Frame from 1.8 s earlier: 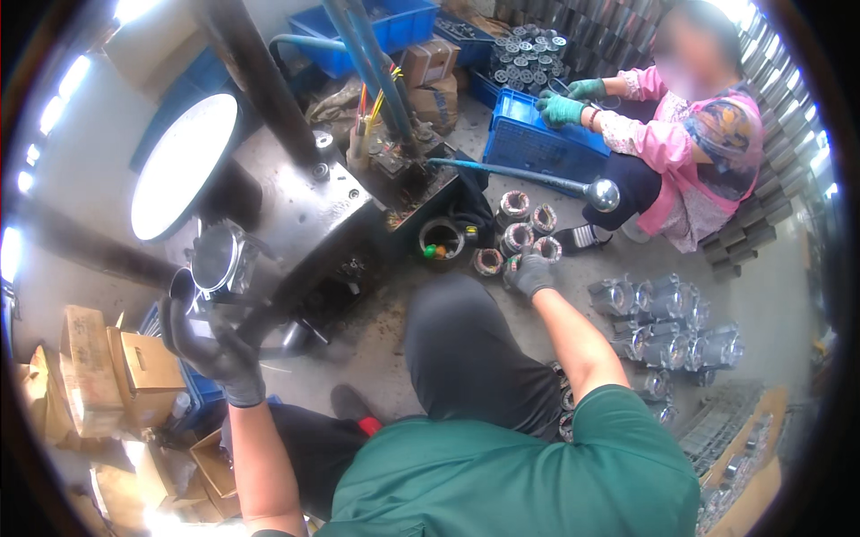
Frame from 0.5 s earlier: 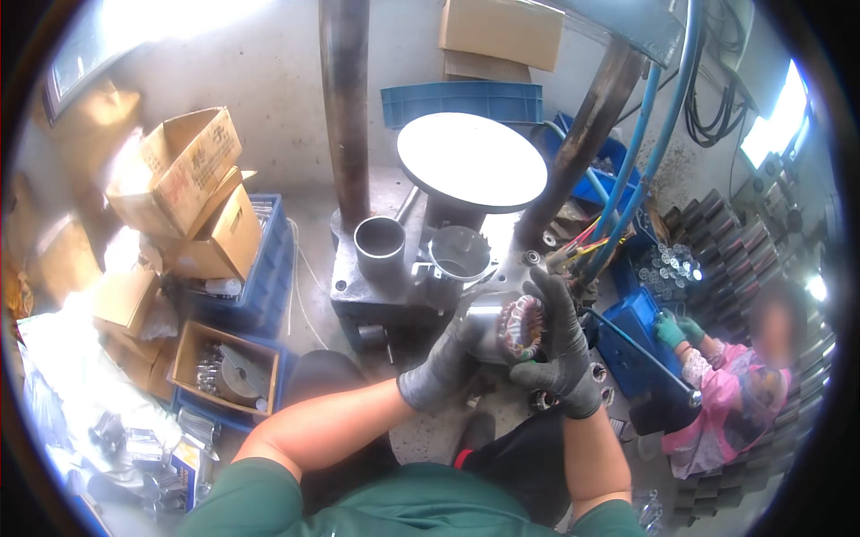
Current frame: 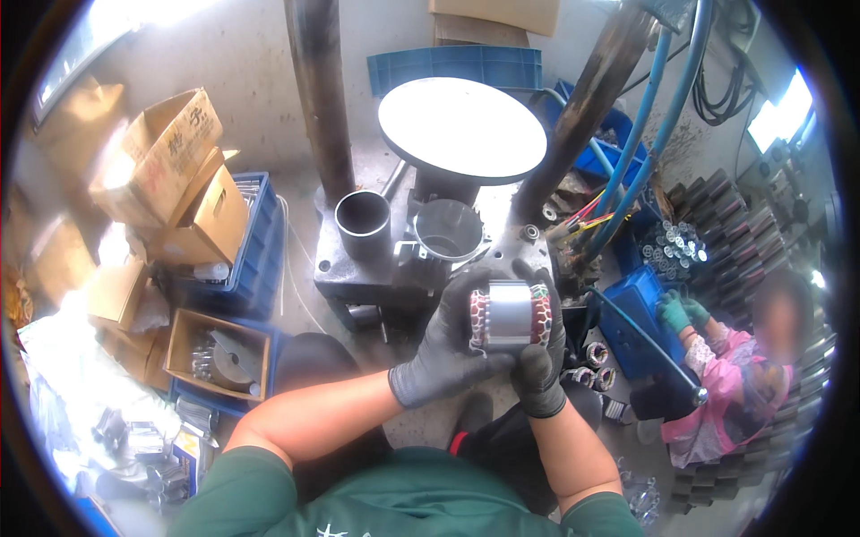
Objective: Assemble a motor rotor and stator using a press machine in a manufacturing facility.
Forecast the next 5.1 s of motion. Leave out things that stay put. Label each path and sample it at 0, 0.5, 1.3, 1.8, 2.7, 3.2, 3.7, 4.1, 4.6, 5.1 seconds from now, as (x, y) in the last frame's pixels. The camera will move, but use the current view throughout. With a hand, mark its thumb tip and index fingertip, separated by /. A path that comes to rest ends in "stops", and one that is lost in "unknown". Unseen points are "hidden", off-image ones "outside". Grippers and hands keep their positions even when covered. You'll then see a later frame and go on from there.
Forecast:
copper-wound stator: (509, 315) (492, 319) (527, 319) (518, 235) (510, 242) (505, 243) (495, 245) (498, 241) (493, 267) (529, 53)
aluminium motor housing: (445, 238) (445, 238) (445, 238) (464, 240) (482, 260) (480, 257) (485, 257) (488, 255) (475, 267) (492, 91)
left hand: (508, 360)/(483, 265) (433, 307)/(493, 281) (424, 277)/(394, 222) (445, 243)/(420, 202) (494, 280)/(462, 205) (491, 280)/(455, 205) (487, 284)/(455, 210) (483, 280)/(449, 217) (487, 293)/(448, 230) (503, 123)/(441, 63)
right hand: (524, 359)/(544, 264) (498, 398)/(523, 267) (538, 322)/(561, 269) (526, 232)/(542, 180) (507, 242)/(518, 200) (502, 244)/(514, 201) (482, 257)/(500, 198) (507, 204)/(501, 193) (488, 257)/(490, 210) (657, 366)/(668, 339)

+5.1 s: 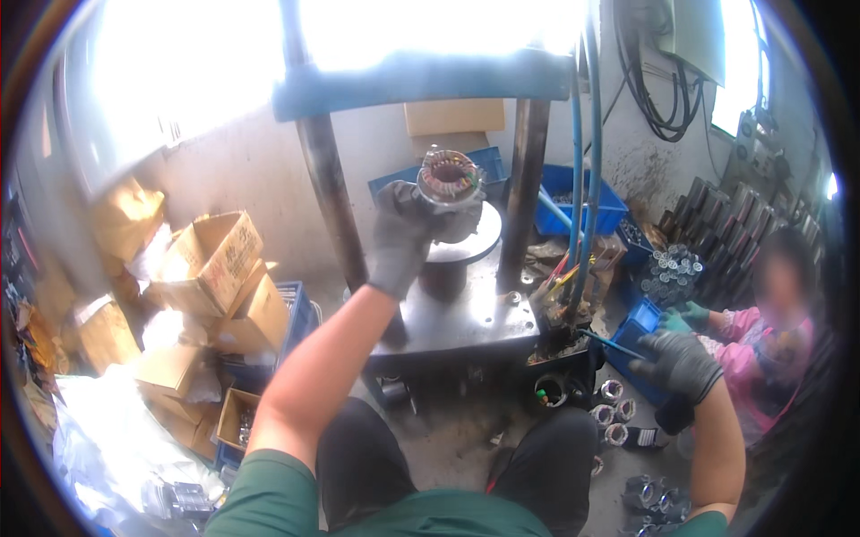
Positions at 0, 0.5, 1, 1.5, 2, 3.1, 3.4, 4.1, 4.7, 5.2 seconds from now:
copper-wound stator: (447, 176) (441, 153) (446, 161) (446, 161) (446, 161) hidden hidden hidden hidden hidden
steel pressing sleeve: (381, 311) (381, 311) (381, 316) (404, 168) (440, 136) (436, 141) (434, 139) (437, 139) stops
blue press lever with chrome knob: (629, 350) (627, 348) (625, 349) (629, 350) (628, 350) (624, 350) (619, 351) (616, 357) (610, 376) (611, 375)
left hand: (455, 220)/(411, 188) (436, 189)/(394, 170) (395, 315)/(367, 292) (421, 184)/(388, 150) (453, 122)/(421, 113) (454, 151)/(421, 138) (461, 147)/(426, 132) (457, 137)/(441, 138) (460, 160)/(443, 155) (465, 156)/(437, 156)
right hand: (637, 368)/(644, 344) (626, 371)/(633, 358) (630, 362)/(635, 347) (625, 364)/(634, 352) (622, 367)/(634, 358) (622, 378)/(629, 368) (626, 384)/(633, 378) (627, 400)/(630, 391) (616, 438)/(621, 433) (621, 433)/(625, 431)

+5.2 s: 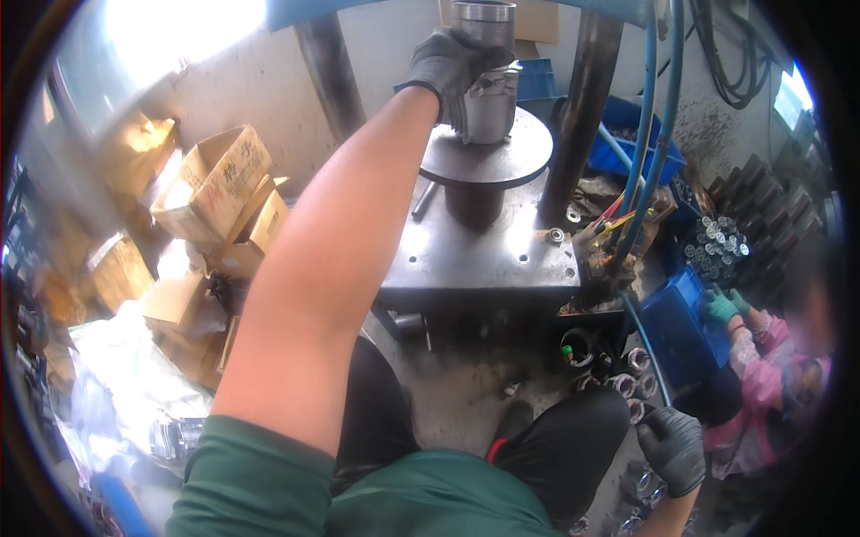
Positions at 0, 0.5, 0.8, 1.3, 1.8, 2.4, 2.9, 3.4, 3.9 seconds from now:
blue press lever with chrome knob: (650, 357) (655, 348) (654, 350) (658, 345) (671, 306) (654, 356) (658, 342) (655, 351) (654, 348)
left hand: (513, 58)/(476, 56) (512, 55)/(478, 51) (513, 56)/(473, 53) (509, 59)/(476, 59) (516, 55)/(467, 53) (508, 50)/(480, 60) (495, 84)/(429, 56) (494, 90)/(445, 80) (493, 94)/(442, 79)
right hand: (644, 428)/(649, 426) (662, 418)/(663, 405) (662, 421)/(659, 407) (663, 410)/(662, 396) (736, 268)/(738, 253) (649, 434)/(651, 426) (668, 403)/(666, 389) (657, 423)/(658, 418) (661, 418)/(659, 411)

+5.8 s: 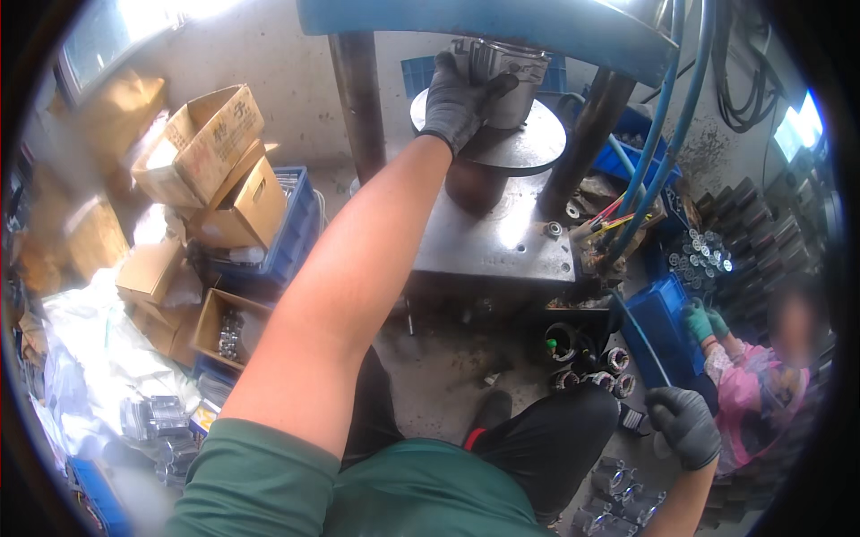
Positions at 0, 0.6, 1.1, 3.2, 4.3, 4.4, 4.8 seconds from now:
steel pressing sleeve: hidden hidden hidden hidden (462, 181) (424, 202) (395, 207)
blue press lever with chrome knob: (645, 346) (657, 333) (667, 321) stops

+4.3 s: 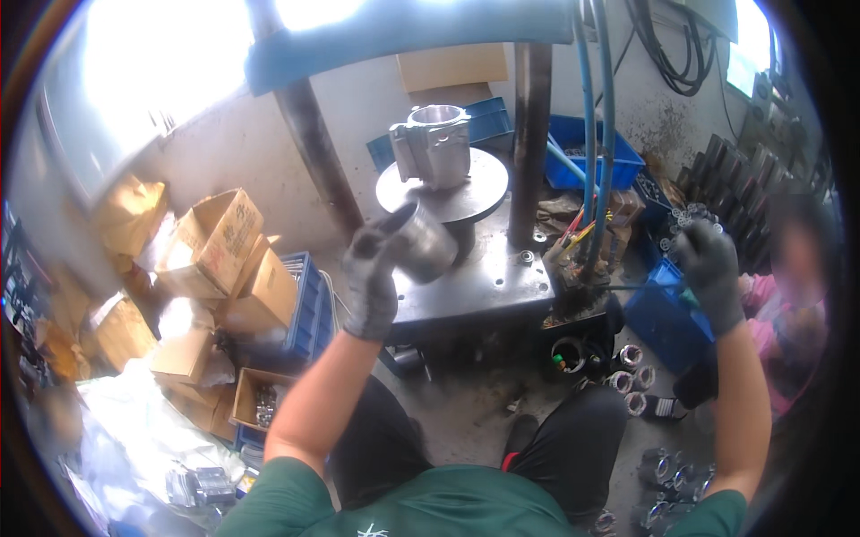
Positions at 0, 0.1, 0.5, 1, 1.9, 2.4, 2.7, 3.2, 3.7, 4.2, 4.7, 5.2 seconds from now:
aluminium motor housing: (434, 146) (434, 146) (434, 146) (452, 148) (648, 464) (681, 476) stops
steel pressing sleeve: (419, 243) (400, 266) (386, 274) stops
rotor with steel shaft: hidden hidden hidden hidden hidden hidden hidden hidden hidden hidden (584, 391) (507, 335)
left hand: (401, 231)/(395, 234) (395, 249)/(386, 252) (406, 274)/(395, 271) (450, 272)/(441, 258) (454, 335)/(458, 324) (442, 359)/(448, 353) (463, 375)/(467, 367) (522, 389)/(524, 380) (520, 393)/(523, 377) (525, 396)/(531, 378) (554, 368)/(569, 382) (488, 324)/(487, 318)
right hand: (683, 238)/(686, 237) (682, 290)/(686, 284) (546, 261)/(542, 230) (472, 116)/(472, 130) (660, 471)/(652, 475) (685, 480)/(681, 482) (681, 494)/(677, 502) unknown

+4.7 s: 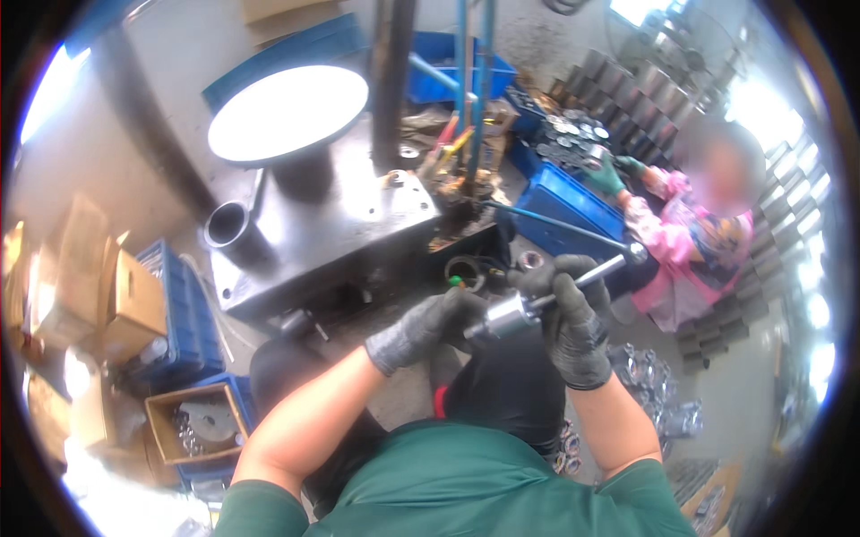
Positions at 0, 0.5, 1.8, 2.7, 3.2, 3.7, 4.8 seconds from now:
rotor with steel shaft: (511, 315) (398, 271) (505, 219) (593, 321) (580, 335) (572, 375) hidden
left hand: (466, 296)/(484, 306) (373, 263)/(369, 257) (404, 292)/(403, 280) (385, 307)/(387, 298) (385, 314)/(388, 304) (379, 322)/(383, 308) (381, 349)/(380, 332)
right hand: (568, 283)/(563, 260) (479, 250)/(451, 251) (495, 238)/(487, 239) (585, 357)/(572, 351) (575, 360)/(571, 362) (558, 390)/(555, 394) (621, 384)/(617, 388)

